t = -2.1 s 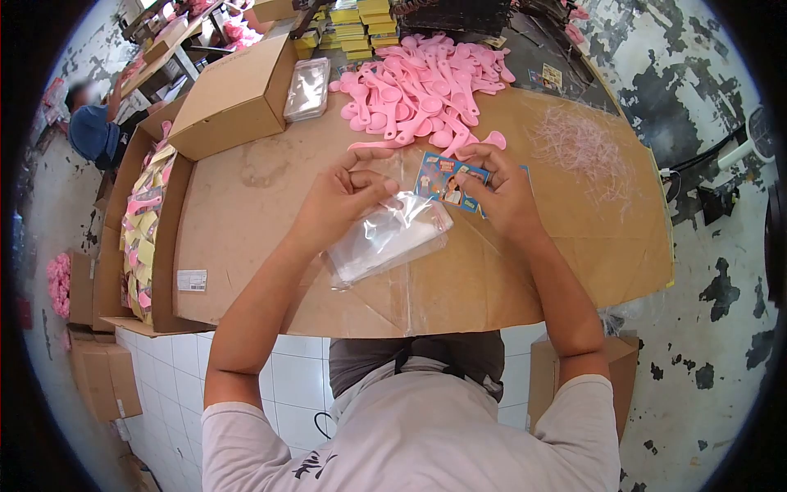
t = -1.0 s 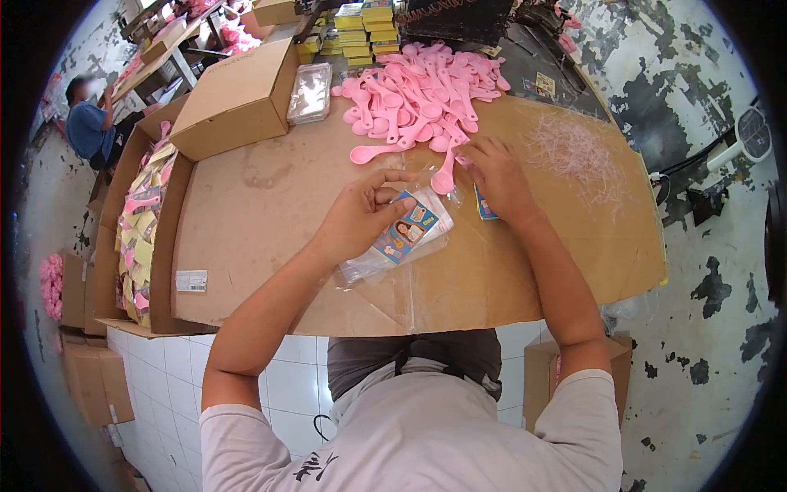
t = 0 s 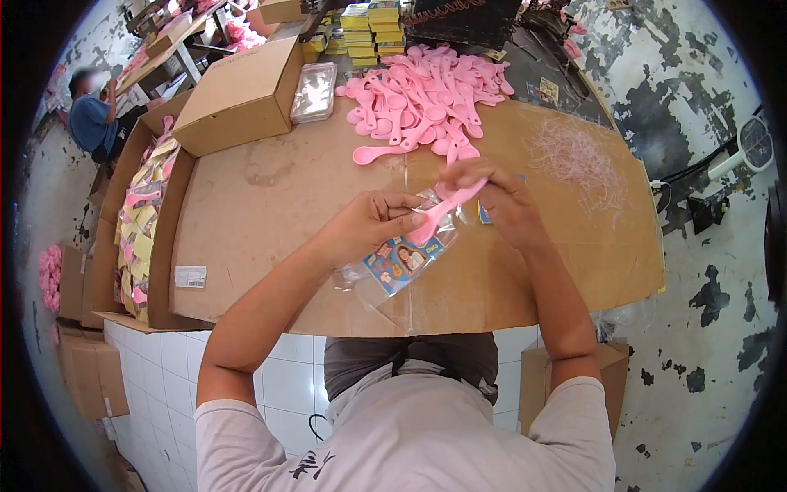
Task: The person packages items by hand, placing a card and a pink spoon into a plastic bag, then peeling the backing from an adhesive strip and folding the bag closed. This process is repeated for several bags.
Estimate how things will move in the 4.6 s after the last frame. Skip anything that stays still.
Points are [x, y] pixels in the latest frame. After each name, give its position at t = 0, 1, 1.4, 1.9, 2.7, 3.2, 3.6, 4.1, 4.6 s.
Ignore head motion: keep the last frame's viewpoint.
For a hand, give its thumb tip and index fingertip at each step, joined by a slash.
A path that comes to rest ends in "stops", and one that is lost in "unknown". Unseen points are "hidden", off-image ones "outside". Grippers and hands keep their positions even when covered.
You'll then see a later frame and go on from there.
clear plastic bag: [403, 250] [428, 221] [420, 249] [419, 236] [422, 217] [432, 221] [432, 224] [430, 218] [309, 199]
blue picture card with yellow back: [402, 260] [436, 234] [422, 258] [417, 248] [420, 225] [432, 219] [432, 222] [431, 214] [306, 194]
pink plastic spoon: [445, 208] [427, 222] [409, 279] [407, 267] [419, 246] [430, 246] [433, 246] [432, 241] [326, 229]
left hand: [425, 220]/[435, 214] [433, 229]/[441, 187] [421, 216]/[426, 184] [418, 214]/[427, 190] [410, 188]/[416, 170] [408, 192]/[416, 180] [403, 187]/[415, 185] [407, 196]/[413, 180] [274, 205]/[277, 189]
right hand: [475, 194]/[460, 179] [456, 198]/[459, 186] [439, 198]/[435, 178] [543, 152]/[538, 154] [436, 203]/[427, 184] [455, 189]/[448, 182] [461, 193]/[450, 190] [449, 208]/[440, 178] [488, 186]/[486, 166]

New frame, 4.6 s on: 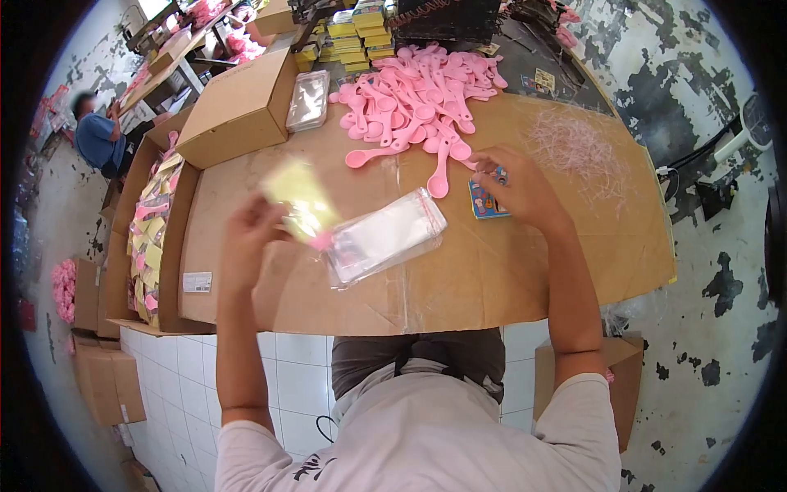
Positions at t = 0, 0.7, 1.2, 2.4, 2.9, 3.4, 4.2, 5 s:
clear plastic bag: [385, 236] [387, 233] [381, 235] [388, 210] [392, 219] [390, 225] [389, 241] [405, 202]
blue picture card with yellow back: [489, 196] [497, 187] [414, 227] [425, 181] [393, 201] [368, 223] [374, 240] [338, 217]
pink plastic spoon: [440, 170] [440, 170] [440, 170] [440, 170] [440, 170] [433, 168] [407, 233] [413, 187]
left hand: [268, 212]/[272, 196] [390, 213]/[384, 202] [386, 205]/[384, 199] [394, 199]/[388, 167] [395, 201]/[398, 178] [393, 200]/[393, 175] [409, 222]/[417, 207] [390, 216]/[403, 172]
right hand: [476, 181]/[474, 161] [502, 190]/[503, 182] [434, 230]/[431, 219] [444, 184]/[443, 162] [432, 198]/[425, 181] [446, 171]/[433, 154] [426, 203]/[400, 184] [433, 172]/[433, 157]

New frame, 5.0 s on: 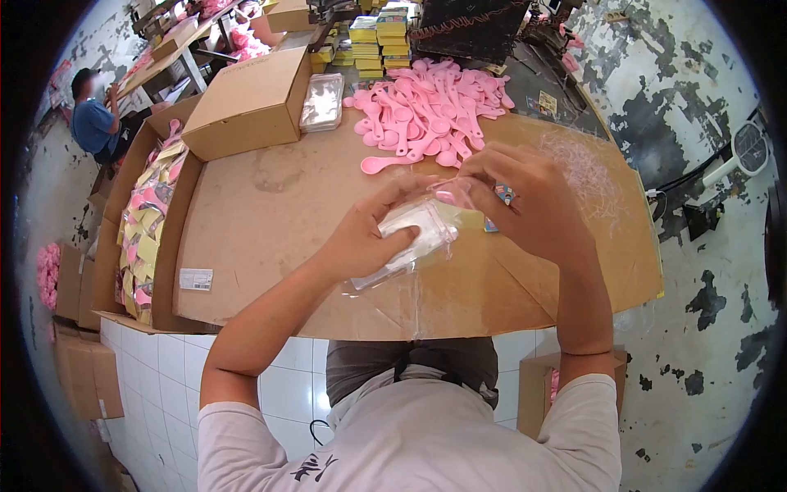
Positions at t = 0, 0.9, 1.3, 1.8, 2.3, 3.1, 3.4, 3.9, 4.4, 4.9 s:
clear plastic bag: [440, 212] [423, 239] [423, 245] [424, 231] [427, 230] [440, 231] [440, 232] [434, 224] [175, 163] hidden
blue picture card with yellow back: [448, 219] [423, 247] [422, 255] [424, 243] [425, 237] [440, 231] [439, 230] [435, 221] [170, 168] hidden
pink plastic spoon: [450, 198] [419, 213] [418, 237] [418, 261] [432, 258] [449, 246] [450, 247] [446, 245] [191, 147] hidden
left hand: [419, 223]/[435, 182] [417, 203]/[425, 189] [422, 219]/[426, 195] [414, 205]/[418, 178] [412, 192]/[413, 168] [417, 200]/[426, 191] [413, 197]/[423, 192] [416, 203]/[422, 182] [199, 199]/[212, 176] [398, 220]/[391, 205]
right hand: [471, 186]/[472, 171] [440, 192]/[442, 179] [441, 182]/[447, 171] [599, 175]/[598, 156] [443, 223]/[433, 194] [461, 203]/[453, 195] [465, 203]/[454, 201] [453, 222]/[442, 191] [517, 188]/[513, 170] [519, 186]/[522, 180]

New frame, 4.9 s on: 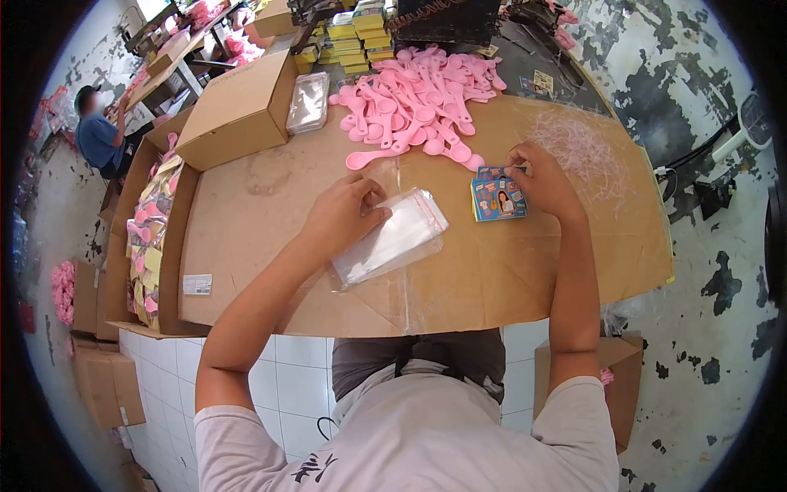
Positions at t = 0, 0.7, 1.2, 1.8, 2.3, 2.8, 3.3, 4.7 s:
clear plastic bag: [389, 236] [382, 236] [371, 182] [393, 225] [391, 240] [395, 234] [398, 233] [421, 220]
blue picture card with yellow back: [497, 191] [415, 221] [418, 217] [426, 207] [388, 236] [381, 237] [387, 234] [396, 236]
pink plastic spoon: [453, 140] [453, 140] [453, 140] [453, 140] [453, 140] [458, 130] [453, 163] [403, 215]
left hand: [383, 214]/[376, 200] [385, 207]/[387, 188] [363, 177]/[364, 161] [402, 215]/[402, 184] [399, 211]/[401, 187] [399, 212]/[402, 189] [402, 210]/[405, 183] [403, 230]/[412, 184]
right hand: [511, 170]/[513, 163] [435, 210]/[430, 202] [437, 208]/[435, 199] [442, 194]/[438, 181] [432, 203]/[428, 198] [456, 142]/[462, 126] [453, 169]/[449, 145] [432, 194]/[431, 181]

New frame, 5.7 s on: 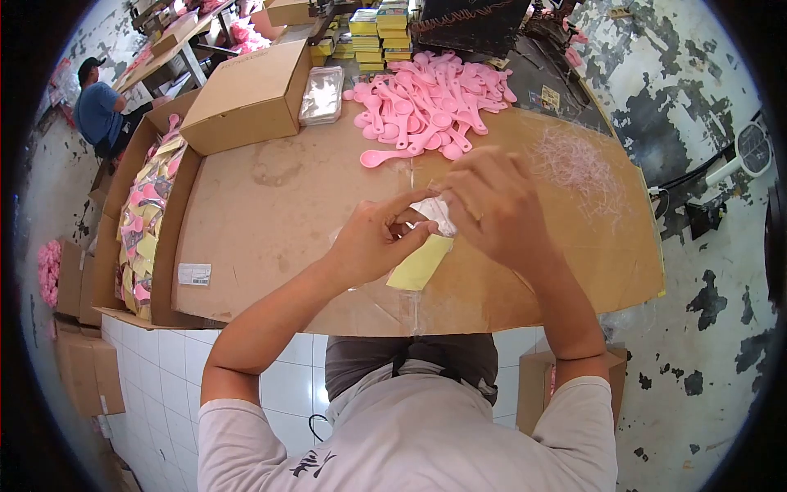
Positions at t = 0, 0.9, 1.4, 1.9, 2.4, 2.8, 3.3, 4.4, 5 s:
clear plastic bag: [422, 250] [413, 212] [421, 226] [434, 224] [438, 231] [434, 222] [159, 155] hidden hidden
blue picture card with yellow back: [419, 262] [412, 221] [421, 233] [434, 221] [439, 229] [434, 219] [154, 162] hidden hidden
pink plastic spoon: hidden [411, 244] [421, 255] [435, 243] [437, 252] [434, 243] [167, 134] hidden hidden
clear plastic bag: hidden hidden hidden hidden hidden hidden [395, 238] [399, 211] [406, 225]
blue picture card with yellow back: [520, 205] [520, 205] [520, 205] [520, 205] [520, 205] [520, 205] [520, 205] [456, 222] [471, 206]
left hand: [423, 230]/[434, 196] [404, 184]/[412, 166] [411, 189]/[411, 163] [415, 198]/[421, 190] [414, 202]/[423, 193] [416, 200]/[422, 181] [188, 190]/[202, 164] [404, 188]/[405, 178] [425, 211]/[428, 191]
right hand: [456, 197]/[457, 178] [604, 176]/[608, 153] [443, 214]/[435, 186] [452, 198]/[443, 190] [460, 202]/[450, 198] [450, 222]/[442, 196] [517, 197]/[517, 178] [457, 219]/[453, 210] [473, 197]/[469, 184]

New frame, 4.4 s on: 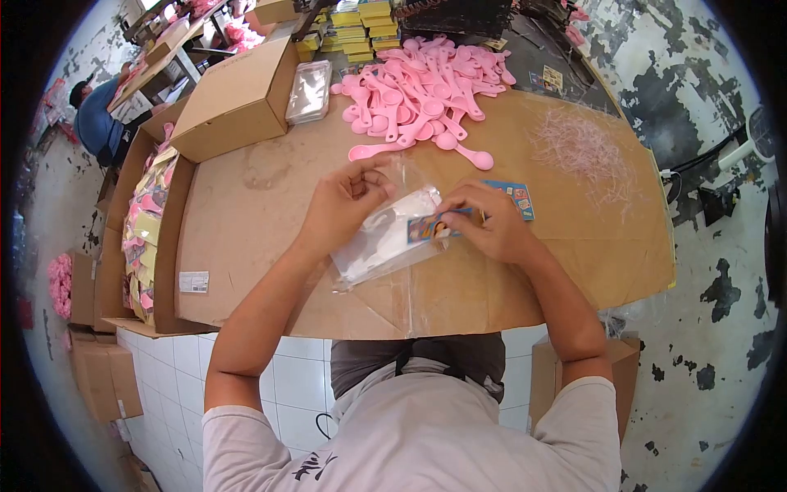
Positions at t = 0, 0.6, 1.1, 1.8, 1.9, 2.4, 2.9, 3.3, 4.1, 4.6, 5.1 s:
clear plastic bag: [387, 209] [395, 225] [390, 243] [403, 223] [400, 224] [402, 233] [403, 242] [405, 238] [422, 233] [414, 253] [403, 221]
blue picture card with yellow back: [438, 225] [452, 206] [432, 220] [398, 224] [397, 226] [403, 229] [397, 248] [398, 253] [409, 254] [402, 270] [390, 239]
pink plastic spoon: [470, 154] [470, 154] [470, 154] [466, 152] [461, 143] [456, 158] [431, 182] [407, 234] [420, 195] [408, 208] [416, 200]
left hand: [390, 186]/[392, 175] [413, 210]/[416, 187] [420, 220]/[427, 196] [406, 203]/[408, 181] [406, 204]/[409, 182] [413, 206]/[420, 187] [407, 197]/[413, 189] [410, 203]/[422, 189] [416, 215]/[422, 178] [415, 226]/[415, 193] [392, 187]/[402, 166]
right hand: [449, 216]/[445, 206] [465, 191]/[460, 178] [445, 204]/[441, 190] [462, 151]/[463, 144] [460, 147]/[463, 141] [461, 155]/[467, 107] [442, 175]/[450, 135] [444, 191]/[433, 184] [437, 183]/[439, 169] [424, 194]/[421, 175] [584, 139]/[582, 118]

